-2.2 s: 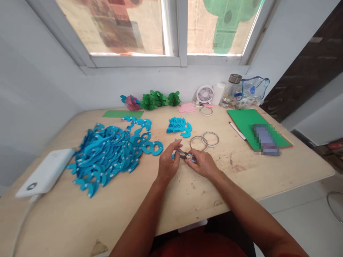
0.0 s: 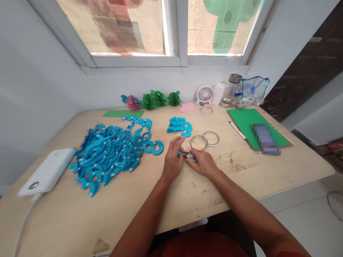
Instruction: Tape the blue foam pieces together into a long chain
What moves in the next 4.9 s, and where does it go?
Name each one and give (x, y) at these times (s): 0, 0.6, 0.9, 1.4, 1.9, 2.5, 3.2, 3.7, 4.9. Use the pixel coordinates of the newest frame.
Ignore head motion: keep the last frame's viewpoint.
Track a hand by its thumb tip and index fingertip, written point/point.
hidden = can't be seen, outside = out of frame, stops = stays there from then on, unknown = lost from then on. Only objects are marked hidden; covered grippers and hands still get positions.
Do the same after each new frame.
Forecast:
small metal snips with light blue handles: (190, 156) (190, 156) (191, 156) (191, 156) (191, 156) (191, 155) (203, 143) hidden (209, 148)
left hand: (180, 154)/(186, 138) (180, 153)/(188, 139) (183, 154)/(190, 141) (183, 153)/(190, 141) (182, 154)/(191, 143) (181, 154)/(182, 140) (179, 150)/(172, 139) (177, 148)/(173, 139) (166, 149)/(161, 138)
right hand: (187, 160)/(189, 156) (187, 160)/(189, 157) (188, 160)/(189, 157) (188, 159)/(190, 157) (188, 160)/(190, 158) (188, 158)/(190, 157) (202, 146)/(204, 144) (196, 149)/(193, 147) (184, 155)/(181, 147)

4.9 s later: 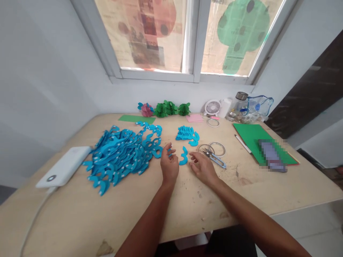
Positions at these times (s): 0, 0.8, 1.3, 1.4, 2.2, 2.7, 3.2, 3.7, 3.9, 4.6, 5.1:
curved blue foam piece: (184, 156) (182, 154) (180, 155) (180, 155) (178, 154) (179, 154) (179, 154) (177, 153) (178, 153) (182, 155) (182, 155)
right hand: (191, 163)/(189, 155) (186, 159)/(184, 147) (181, 161)/(184, 144) (180, 161)/(184, 144) (182, 156)/(180, 151) (181, 157)/(179, 152) (181, 158)/(177, 153) (179, 160)/(175, 153) (180, 158)/(177, 153) (182, 155)/(181, 157) (183, 155)/(182, 158)

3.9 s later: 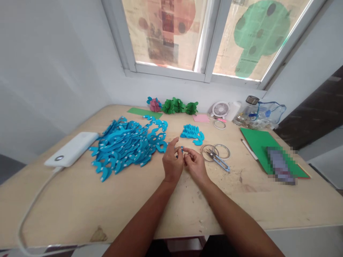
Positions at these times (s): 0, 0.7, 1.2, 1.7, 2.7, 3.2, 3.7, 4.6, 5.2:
curved blue foam piece: (182, 150) (186, 152) (186, 152) (184, 153) (190, 154) (190, 154) (193, 157) (185, 152) (179, 150)
left hand: (179, 150)/(180, 138) (183, 150)/(181, 140) (184, 150)/(181, 140) (183, 148)/(178, 139) (188, 150)/(186, 160) (188, 149)/(184, 160) (192, 153)/(189, 161) (185, 147)/(185, 151) (178, 145)/(181, 147)
right hand: (184, 155)/(181, 150) (187, 153)/(185, 155) (187, 153)/(186, 156) (186, 153)/(186, 157) (197, 146)/(194, 149) (202, 143)/(200, 150) (199, 145)/(198, 149) (199, 146)/(195, 147) (194, 150)/(191, 151)

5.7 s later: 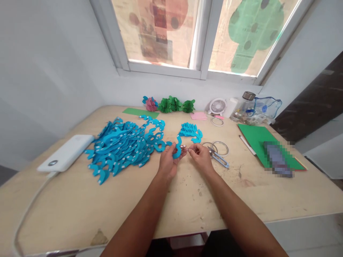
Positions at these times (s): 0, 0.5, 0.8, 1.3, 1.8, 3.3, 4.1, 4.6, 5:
curved blue foam piece: (178, 149) (177, 148) (180, 148) (185, 150) (185, 149) stops
left hand: (176, 143)/(177, 146) (175, 142)/(177, 145) (177, 143)/(180, 148) (184, 146)/(186, 150) (186, 147)/(187, 149) (188, 150)/(190, 148) (185, 150)/(187, 146) stops

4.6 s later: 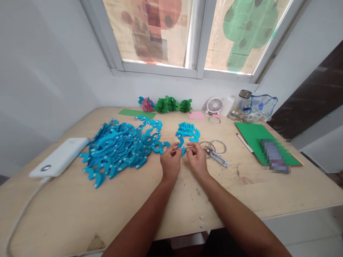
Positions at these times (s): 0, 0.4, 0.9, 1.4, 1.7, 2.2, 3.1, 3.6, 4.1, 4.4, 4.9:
right hand: (187, 150)/(186, 147) (187, 149)/(187, 149) (187, 149)/(188, 150) (189, 147)/(187, 149) (190, 148)/(187, 144) (187, 149)/(185, 149) (188, 148)/(187, 148) (187, 149)/(187, 151) (185, 150)/(185, 152) (182, 152)/(182, 153) (187, 149)/(186, 151)

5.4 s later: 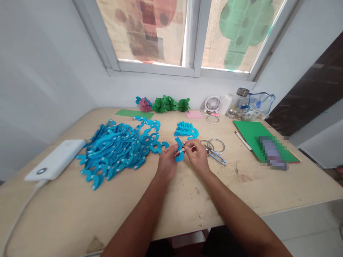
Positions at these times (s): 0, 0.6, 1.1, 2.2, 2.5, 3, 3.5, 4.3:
left hand: (180, 145)/(182, 144) (180, 146)/(182, 146) (181, 147)/(182, 147) (181, 148)/(181, 151) (181, 148)/(182, 149) (180, 147)/(181, 149) (174, 143)/(179, 143) unknown
right hand: (186, 147)/(185, 150) (186, 147)/(185, 150) (187, 147)/(186, 149) (188, 147)/(185, 147) (188, 148)/(186, 148) (186, 149)/(183, 150) (187, 147)/(185, 148) (186, 149)/(189, 138)

